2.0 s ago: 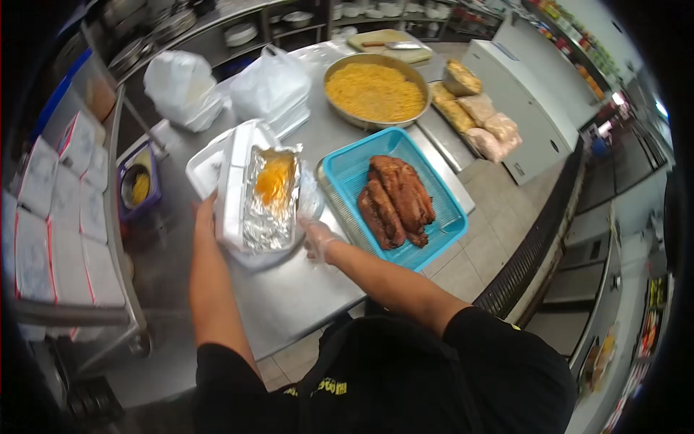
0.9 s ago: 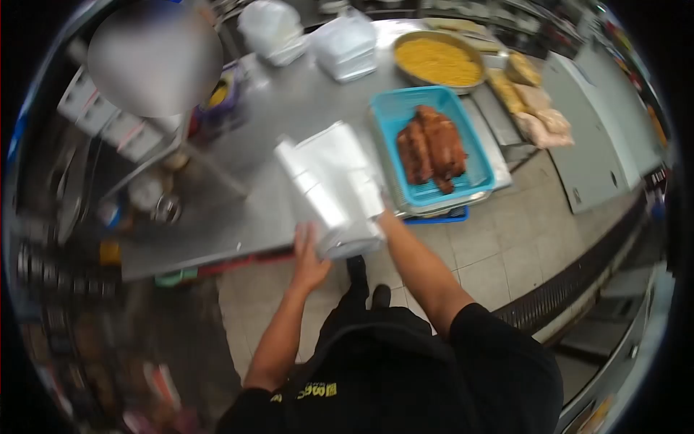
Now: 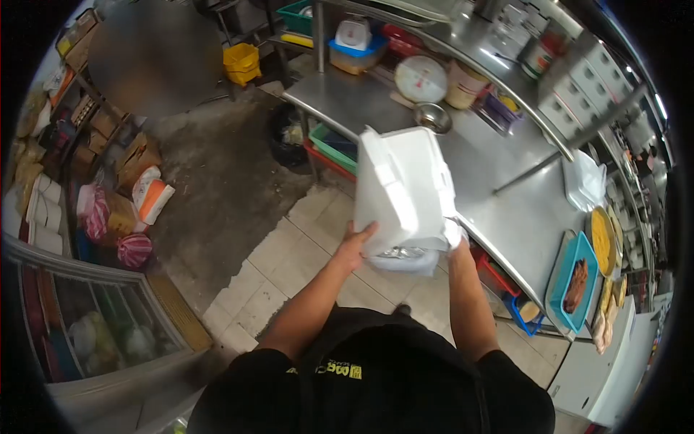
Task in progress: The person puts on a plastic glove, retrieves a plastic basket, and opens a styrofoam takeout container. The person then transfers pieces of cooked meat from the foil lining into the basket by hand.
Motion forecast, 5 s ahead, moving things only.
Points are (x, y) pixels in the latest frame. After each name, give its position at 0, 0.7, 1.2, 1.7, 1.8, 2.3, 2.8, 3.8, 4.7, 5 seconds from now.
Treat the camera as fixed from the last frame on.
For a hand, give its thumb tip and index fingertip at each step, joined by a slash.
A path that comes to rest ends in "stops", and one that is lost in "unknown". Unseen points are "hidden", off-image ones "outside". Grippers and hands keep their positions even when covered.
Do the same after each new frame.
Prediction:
used foil-lined styrofoam boxes with plastic bag: (406, 199) (240, 99) (290, 113) (290, 122) (290, 122) hidden hidden hidden hidden hidden
white plastic bag of takeout boxes: (586, 181) (586, 181) (586, 181) (586, 181) (586, 181) (586, 181) (586, 181) (587, 184) (561, 204) (616, 237)
left hand: (376, 223)/(371, 217) (216, 119)/(217, 122) (276, 110)/(272, 116) (327, 125)/(332, 124) (335, 134)/(339, 134) (362, 207)/(363, 206) (561, 253)/(563, 251) (582, 214)/(586, 195) (553, 198)/(549, 191) (634, 232)/(635, 226)
right hand: (436, 211)/(430, 205) (258, 96)/(257, 103) (314, 72)/(315, 78) (369, 107)/(370, 118) (407, 146)/(400, 150) (474, 411)/(486, 389) (550, 390)/(551, 379) (585, 298)/(587, 302) (580, 297)/(579, 301) (580, 297)/(579, 300)

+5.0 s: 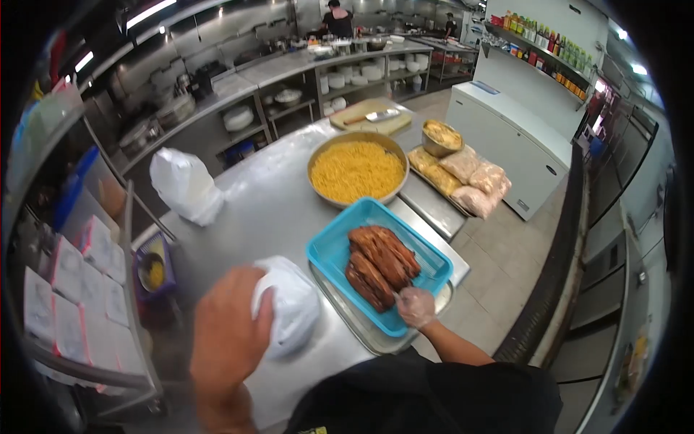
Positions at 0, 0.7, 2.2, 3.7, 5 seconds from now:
white plastic bag of takeout boxes: (287, 306) (287, 306) (261, 317) (265, 308) (267, 307)
left hand: (267, 300)/(258, 282) (477, 312)/(480, 297) (245, 336)/(225, 341) (219, 300)/(220, 309) (226, 294)/(224, 300)
right hand: (401, 299)/(405, 301) (400, 299)/(402, 297) (283, 305)/(277, 279) (276, 256)/(274, 253) (283, 251)/(283, 252)

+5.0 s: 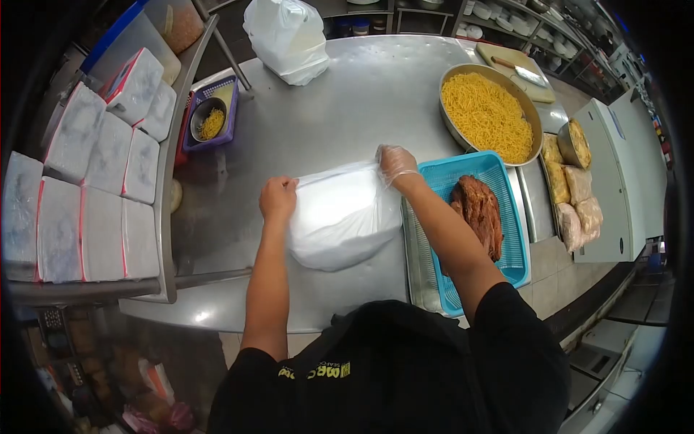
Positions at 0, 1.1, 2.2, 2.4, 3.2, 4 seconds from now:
white plastic bag of takeout boxes: (340, 216) (340, 214) (337, 246) (328, 253) (337, 250) (343, 279)
left hand: (296, 181)/(290, 185) (283, 186)/(273, 180) (335, 292)/(335, 285) (313, 276)/(297, 262) (296, 269)/(269, 254) (320, 193)/(316, 175)
right hand: (386, 159)/(384, 159) (384, 178)/(389, 178) (403, 258)/(402, 247) (379, 278)/(367, 259) (392, 273)/(395, 271) (378, 249)/(392, 219)

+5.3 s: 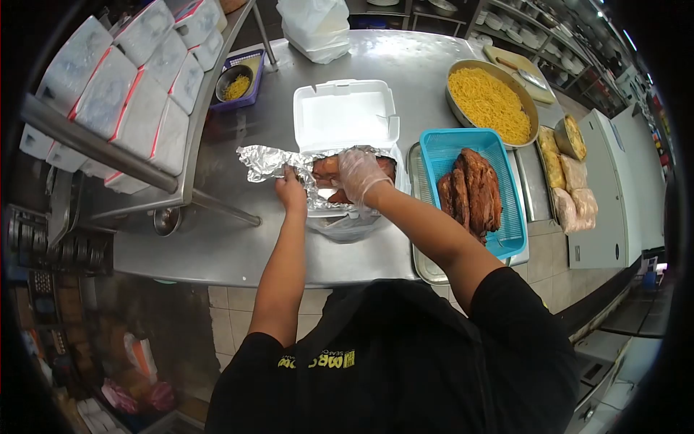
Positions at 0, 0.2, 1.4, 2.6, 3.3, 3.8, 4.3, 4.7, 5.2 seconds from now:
white plastic bag of takeout boxes: (349, 222) (349, 222) (349, 222) (349, 222) (349, 222) (349, 222) (365, 220) (360, 194) (386, 151)
white styrofoam clamshell container: (347, 150) (347, 150) (347, 150) (347, 150) (347, 150) (347, 150) (331, 159) (280, 166) (334, 209)
aluminium foil lining: (323, 177) (322, 179) (331, 181) (329, 182) (338, 175) (342, 179) (343, 183) (307, 185) (363, 229)
pieces of roasted pork: (345, 179) (345, 180) (502, 185) (456, 184) stops
long strip of roasted pork: (332, 165) (332, 165) (332, 165) (348, 169) (450, 143) (495, 179) (497, 199) stops
left hand: (286, 165)/(297, 172) (288, 167)/(297, 174) (283, 168)/(290, 168) (288, 170)/(293, 172) (286, 173)/(290, 179) (291, 171)/(293, 175) (312, 183)/(299, 174) (275, 207)/(269, 196) (321, 263)/(318, 240)
right hand: (338, 181)/(348, 164) (345, 176)/(345, 164) (507, 188)/(507, 183) (356, 172)/(355, 160) (449, 151)/(444, 136) (492, 172)/(494, 165) (392, 176)/(398, 175) (386, 191)/(395, 177) (391, 246)/(392, 248)

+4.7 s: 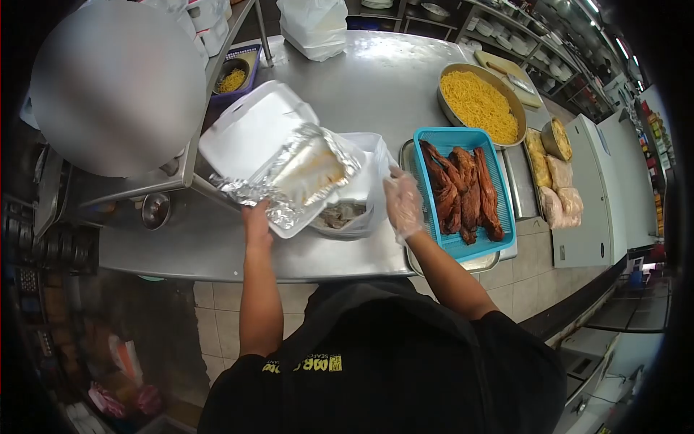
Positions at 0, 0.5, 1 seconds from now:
white plastic bag of takeout boxes: (352, 190) (377, 149) (377, 149)
white styrofoam clamshell container: (278, 157) (330, 201) (318, 296)
aluminium foil lining: (304, 177) (358, 221) (312, 352)
left hand: (271, 199)/(264, 187) (319, 254)/(315, 232) (274, 313)/(285, 302)
right hand: (385, 182)/(392, 170) (387, 238)/(387, 241) (337, 313)/(340, 303)

